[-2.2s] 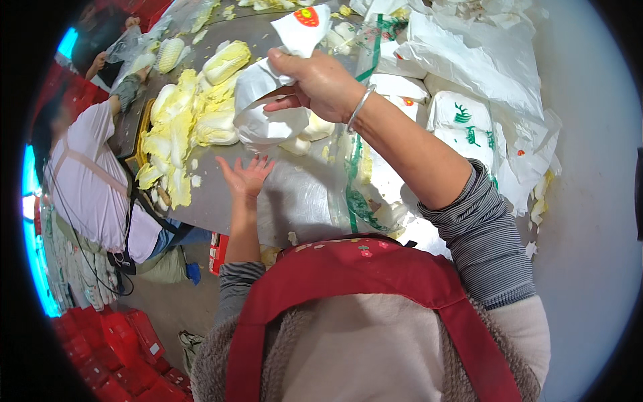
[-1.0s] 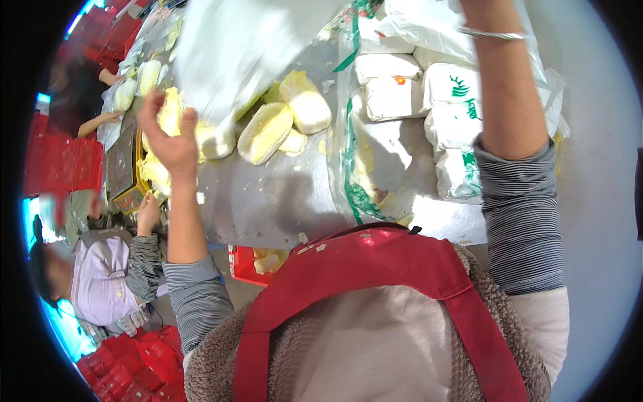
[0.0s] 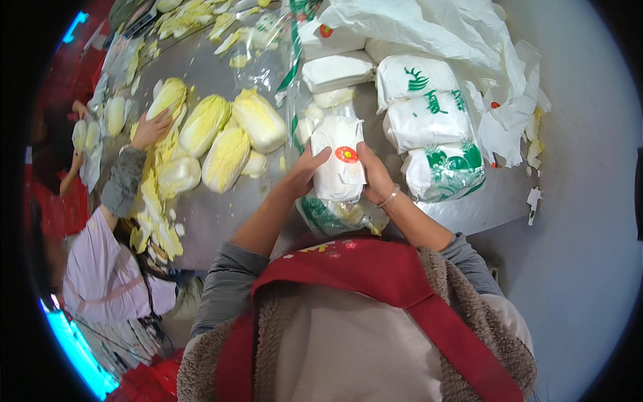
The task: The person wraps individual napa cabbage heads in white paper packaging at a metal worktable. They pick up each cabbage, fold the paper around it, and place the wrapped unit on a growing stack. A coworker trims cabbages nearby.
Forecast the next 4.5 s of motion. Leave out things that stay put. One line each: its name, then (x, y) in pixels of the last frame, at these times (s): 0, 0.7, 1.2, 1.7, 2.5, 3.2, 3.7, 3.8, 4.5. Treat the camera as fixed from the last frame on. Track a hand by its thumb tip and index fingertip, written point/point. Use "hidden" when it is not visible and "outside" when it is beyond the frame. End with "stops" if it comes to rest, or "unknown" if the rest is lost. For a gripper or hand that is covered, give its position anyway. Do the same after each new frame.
napa cabbage: (338, 159) (289, 233) (202, 239) (175, 218) (200, 163) (193, 134) stops
napa cabbage: (339, 71) (339, 71) (339, 71) (342, 71) (345, 70) (324, 103) (311, 195) (316, 198) (268, 184)
white wrapping paper: hidden (337, 168) (178, 162) (154, 173) (415, 11) stops
left hand: (327, 141)/(330, 135) (267, 218)/(295, 199) (186, 233)/(205, 210) (187, 225)/(203, 199) (191, 164)/(204, 158) (217, 145)/(225, 133) (282, 213)/(313, 198) (286, 218)/(317, 203) (220, 227)/(246, 196)
right hand: (357, 145)/(347, 142) (360, 169)/(342, 173) (151, 188)/(165, 185) (88, 150)/(96, 153) (360, 66)/(354, 76) (358, 101)/(344, 93) (322, 231)/(313, 189) (325, 238)/(322, 211) (278, 176)/(274, 176)

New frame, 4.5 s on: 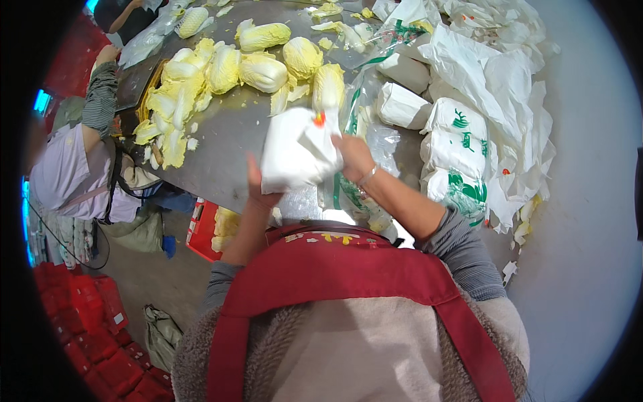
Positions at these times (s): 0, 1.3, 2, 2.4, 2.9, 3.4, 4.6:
napa cabbage: (296, 151) (214, 110) stops
napa cabbage: (404, 106) (403, 100) (356, 136) (329, 155) (245, 119) (251, 127) (252, 128)
white wrapping paper: (309, 146) (475, 68) (475, 68) (475, 68) (475, 68) hidden hidden
white wrapping paper: hidden hidden hidden (373, 149) (269, 41) (464, 61) hidden
left hand: (247, 151)/(286, 140) (397, 118)/(395, 96) (339, 148)/(352, 142) (298, 157)/(332, 154) (224, 145)/(254, 138) (257, 138)/(260, 143) (396, 76)/(398, 63)
right hand: (329, 134)/(322, 135) (407, 123)/(403, 122) (366, 158)/(376, 150) (382, 160)/(369, 153) outside (458, 79)/(460, 74) (499, 158)/(511, 146)

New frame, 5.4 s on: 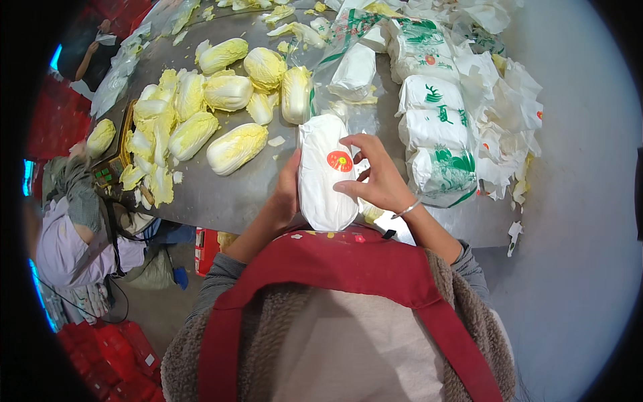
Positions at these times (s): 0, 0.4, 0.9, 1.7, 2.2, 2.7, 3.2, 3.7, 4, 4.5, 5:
napa cabbage: (327, 171) (320, 195) (283, 179) (240, 110) (239, 108) (260, 88) stops
napa cabbage: (354, 70) (354, 70) (354, 70) (354, 70) (354, 70) (354, 70) (370, 100) (340, 129) (321, 152) (309, 161) (295, 162)
white wrapping paper: hidden hidden (324, 153) (262, 31) (279, 1) (482, 67) stops
left hand: (297, 145)/(331, 142) (292, 172)/(325, 169) (244, 171)/(280, 159) (246, 126)/(272, 110) (231, 128)/(255, 117) (264, 100)/(236, 98) (326, 126)/(321, 98) (307, 133)/(306, 111) (288, 154)/(312, 150) (267, 161)/(309, 150) (249, 175)/(288, 158)
right hand: (339, 191)/(347, 141) (355, 189)/(360, 186) (328, 149)/(319, 151) outside outside (423, 60)/(430, 53) (364, 80)/(374, 80) (343, 129)/(366, 99) (338, 158)/(340, 124) (331, 183)/(333, 147) (337, 173)/(332, 153)

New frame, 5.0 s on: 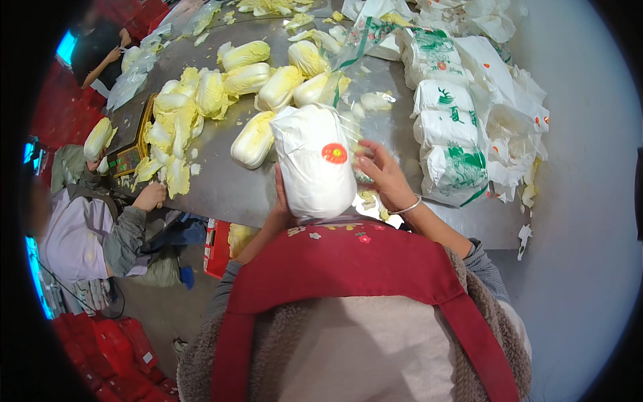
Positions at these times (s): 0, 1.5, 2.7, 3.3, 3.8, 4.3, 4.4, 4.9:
napa cabbage: (313, 161) (339, 179) (227, 114) (234, 111) stops
napa cabbage: hidden (386, 45) (386, 45) (386, 45) (387, 54) (377, 74) (390, 93) (358, 150)
white wrapping paper: hidden (339, 178) (247, 35) (484, 56) stops
left hand: (273, 162)/(310, 151) (320, 172)/(342, 164) (197, 134)/(208, 141) (369, 86)/(369, 68) (381, 70)/(392, 48) (340, 70)/(364, 70) (342, 79)/(365, 79) (320, 120)/(361, 123)
right hand: (360, 160)/(354, 144) (365, 192)/(360, 179) outside (465, 102)/(475, 97) (450, 107)/(468, 98) (424, 105)/(408, 90) (410, 120)/(389, 101) (371, 184)/(382, 138)

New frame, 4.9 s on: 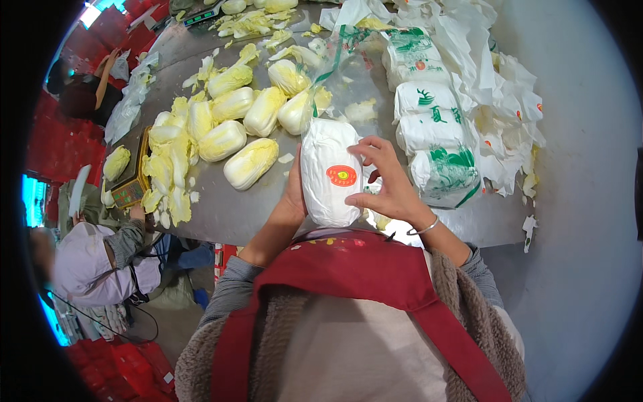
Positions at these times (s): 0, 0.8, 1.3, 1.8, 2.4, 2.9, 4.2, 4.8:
napa cabbage: (331, 172) (307, 200) (212, 168) (195, 139) (218, 107) stops
napa cabbage: (432, 130) (432, 130) (432, 130) (432, 130) (432, 130) (426, 134) (324, 155) (301, 182)
white wrapping paper: hidden (351, 187) (238, 109) (356, 67) (467, 54) stops
clear plastic bag with green print: (390, 116) (390, 116) (390, 116) (390, 116) (395, 128) (393, 124) (383, 110) (383, 110)
left hand: (297, 143)/(338, 140) (269, 188)/(307, 176) (188, 181)/(214, 159) (186, 147)/(199, 141) (360, 128)/(354, 113) (416, 134)/(393, 122) (272, 161)/(315, 161) (284, 186)/(319, 175)
right hand: (349, 202)/(355, 155) (371, 185)/(359, 174) (228, 90)/(224, 101) unknown

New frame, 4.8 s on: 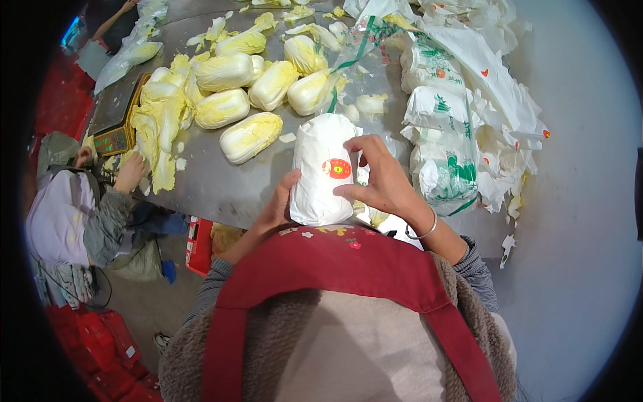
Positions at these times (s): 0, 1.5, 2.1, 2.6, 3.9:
napa cabbage: (325, 169) (228, 210) (273, 159) (275, 88) (268, 94)
paper-wrapped cabbage with red sticker: (445, 176) (445, 176) (445, 176) (445, 176) (369, 160)
white wrapping paper: (327, 169) (219, 99) (537, 133) stops
clear plastic bag with green print: (402, 111) (402, 111) (402, 111) (413, 122) (412, 117)
left hand: (297, 169)/(330, 162) (235, 192)/(256, 182) (252, 178)/(258, 161) (296, 113)/(304, 78) (306, 125)/(353, 143)
right hand: (340, 191)/(349, 150) outside (446, 139)/(436, 134) (454, 172)/(458, 161) (417, 156)/(393, 142)

